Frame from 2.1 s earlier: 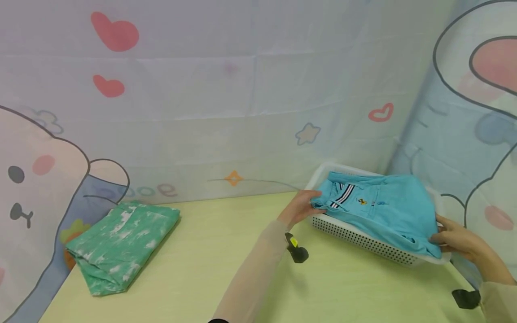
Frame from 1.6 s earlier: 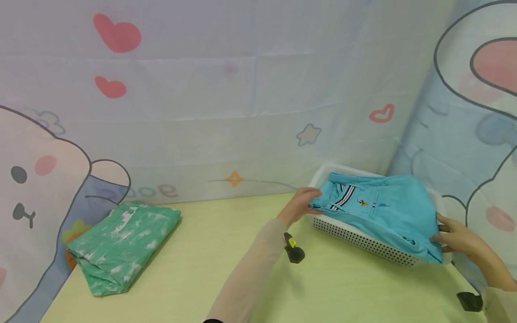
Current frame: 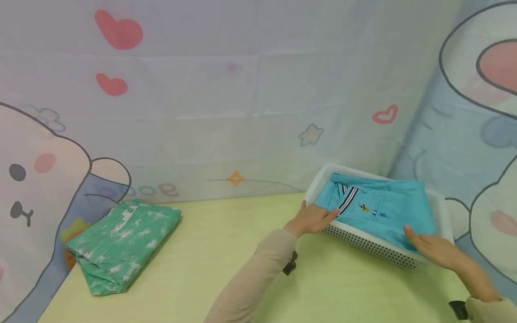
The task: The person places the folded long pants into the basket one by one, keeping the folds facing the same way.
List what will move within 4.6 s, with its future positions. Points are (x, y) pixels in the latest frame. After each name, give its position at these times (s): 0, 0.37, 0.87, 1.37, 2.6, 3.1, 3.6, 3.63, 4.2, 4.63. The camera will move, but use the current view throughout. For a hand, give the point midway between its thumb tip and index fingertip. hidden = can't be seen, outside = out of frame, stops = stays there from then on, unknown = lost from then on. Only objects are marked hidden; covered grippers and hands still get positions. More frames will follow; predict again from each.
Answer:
left hand: (325, 215) (331, 210) (331, 211) (333, 209) (337, 216) (336, 218) stops
right hand: (396, 227) (391, 229) (391, 228) (392, 223) (393, 203) unknown

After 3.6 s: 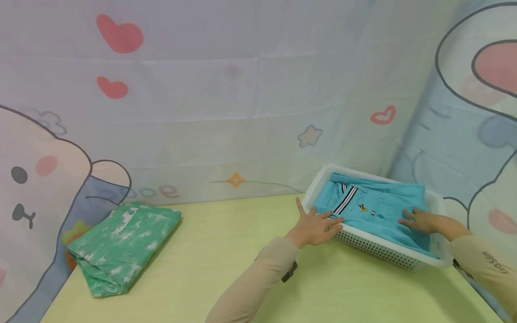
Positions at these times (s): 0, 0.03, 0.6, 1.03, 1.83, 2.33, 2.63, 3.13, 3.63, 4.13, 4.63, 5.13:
left hand: (336, 218) (336, 218) (333, 217) (332, 217) (326, 218) (316, 229) (309, 238) (301, 255) (291, 261) (277, 263) (264, 260) (252, 255)

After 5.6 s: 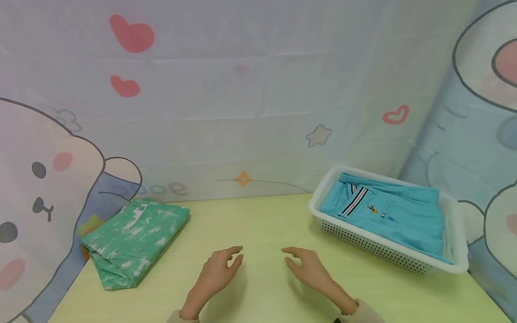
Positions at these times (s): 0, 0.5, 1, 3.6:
left hand: (243, 247) (214, 236) (194, 234) (130, 258)
right hand: (279, 248) (268, 241) (253, 238) (218, 246)

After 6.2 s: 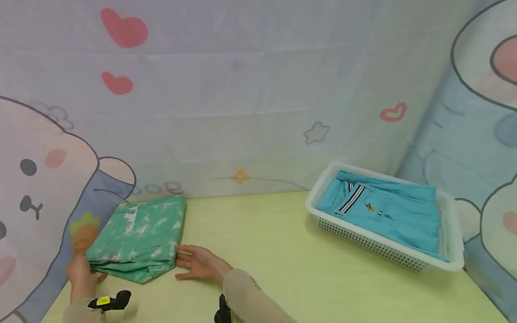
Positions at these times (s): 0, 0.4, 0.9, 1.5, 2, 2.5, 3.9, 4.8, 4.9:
folded green and white patterned pants: (141, 237) (140, 237) (141, 237) (150, 237) (164, 237) (180, 237) (226, 245) (246, 251) (248, 252)
right hand: (183, 241) (181, 242) (179, 243) (185, 244) (197, 244) (211, 247) (263, 254) (289, 255) (291, 256)

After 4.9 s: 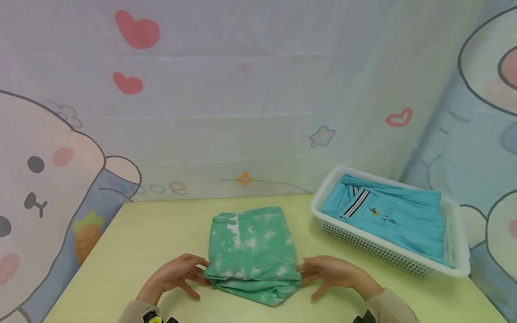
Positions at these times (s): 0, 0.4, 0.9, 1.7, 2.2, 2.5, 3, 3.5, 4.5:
left hand: (211, 258) (207, 256) (197, 240) (209, 233) (211, 236) (213, 237) (218, 242) (216, 244) (215, 237)
right hand: (295, 258) (297, 253) (300, 241) (293, 234) (287, 238) (289, 239) (291, 241) (292, 243) (296, 237)

